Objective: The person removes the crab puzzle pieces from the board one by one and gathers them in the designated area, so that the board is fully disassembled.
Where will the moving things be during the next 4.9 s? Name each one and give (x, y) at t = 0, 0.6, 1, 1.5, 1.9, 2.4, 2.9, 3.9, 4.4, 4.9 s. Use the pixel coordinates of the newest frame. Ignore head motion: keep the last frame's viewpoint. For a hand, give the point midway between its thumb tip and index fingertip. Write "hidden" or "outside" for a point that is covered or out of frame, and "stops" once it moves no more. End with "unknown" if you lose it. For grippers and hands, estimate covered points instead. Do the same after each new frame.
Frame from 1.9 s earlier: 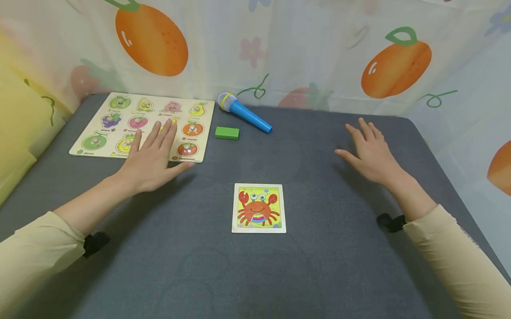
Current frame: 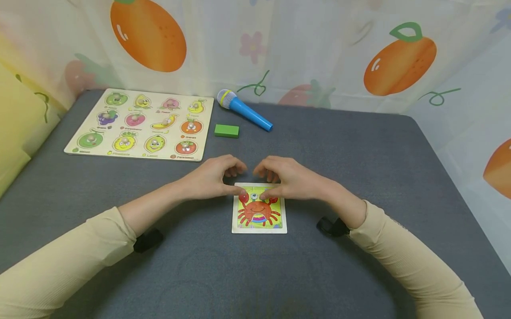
left hand: (241, 182) (243, 190) (242, 194) stops
right hand: (253, 187) (255, 198) stops

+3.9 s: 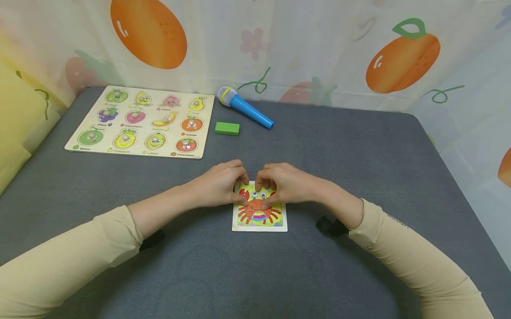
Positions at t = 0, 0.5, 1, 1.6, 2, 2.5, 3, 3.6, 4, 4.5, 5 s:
right hand: (255, 200) (255, 200) (255, 200) (254, 199) (249, 189) (248, 188) (248, 189) (247, 187) (247, 185) (246, 185) (247, 178)

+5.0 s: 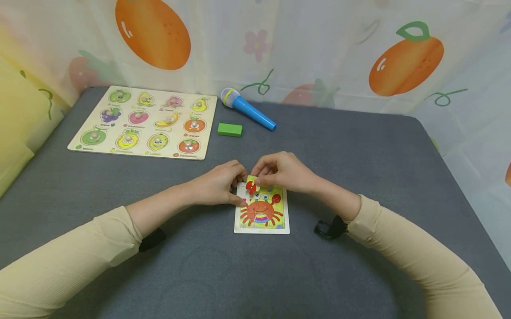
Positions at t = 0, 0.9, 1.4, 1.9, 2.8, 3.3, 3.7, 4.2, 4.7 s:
red crab claw puzzle piece: (252, 185) (283, 158) (301, 139) (310, 131) (312, 135) (312, 140) stops
right hand: (250, 180) (278, 152) (296, 134) (306, 126) (308, 131) (307, 136) stops

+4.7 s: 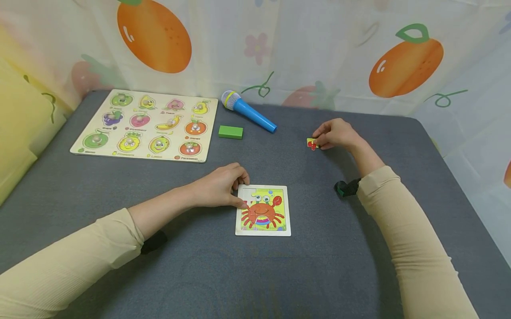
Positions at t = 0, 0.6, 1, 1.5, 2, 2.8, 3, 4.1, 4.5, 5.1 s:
right hand: (308, 140) (305, 134) (292, 139) (275, 151) (261, 171) (258, 195) (258, 197) stops

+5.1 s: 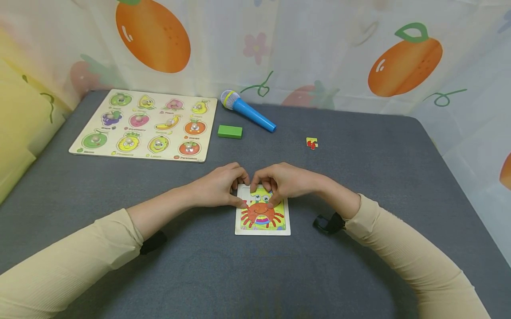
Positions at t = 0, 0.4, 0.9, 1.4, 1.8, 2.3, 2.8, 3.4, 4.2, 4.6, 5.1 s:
crab eyes puzzle piece: (261, 195) (261, 195) (261, 195) (261, 194) (260, 194) (262, 194) (269, 177) (284, 159) (310, 140) (323, 135) (330, 134)
right hand: (256, 199) (256, 199) (256, 199) (254, 197) (254, 192) (258, 192) (266, 175) (279, 155) (305, 138) (318, 132) (325, 131)

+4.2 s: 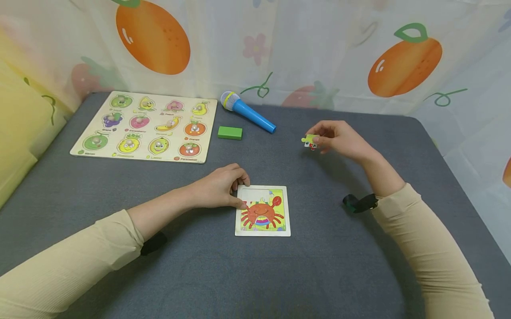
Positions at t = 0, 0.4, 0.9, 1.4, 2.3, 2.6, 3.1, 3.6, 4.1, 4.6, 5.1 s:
crab eyes puzzle piece: (310, 141) (323, 135) (330, 135) (328, 138) (327, 143) stops
right hand: (305, 139) (318, 133) (325, 131) (325, 136) (324, 141) (324, 141) (324, 140) (318, 131) (293, 149) (274, 172) (268, 186)

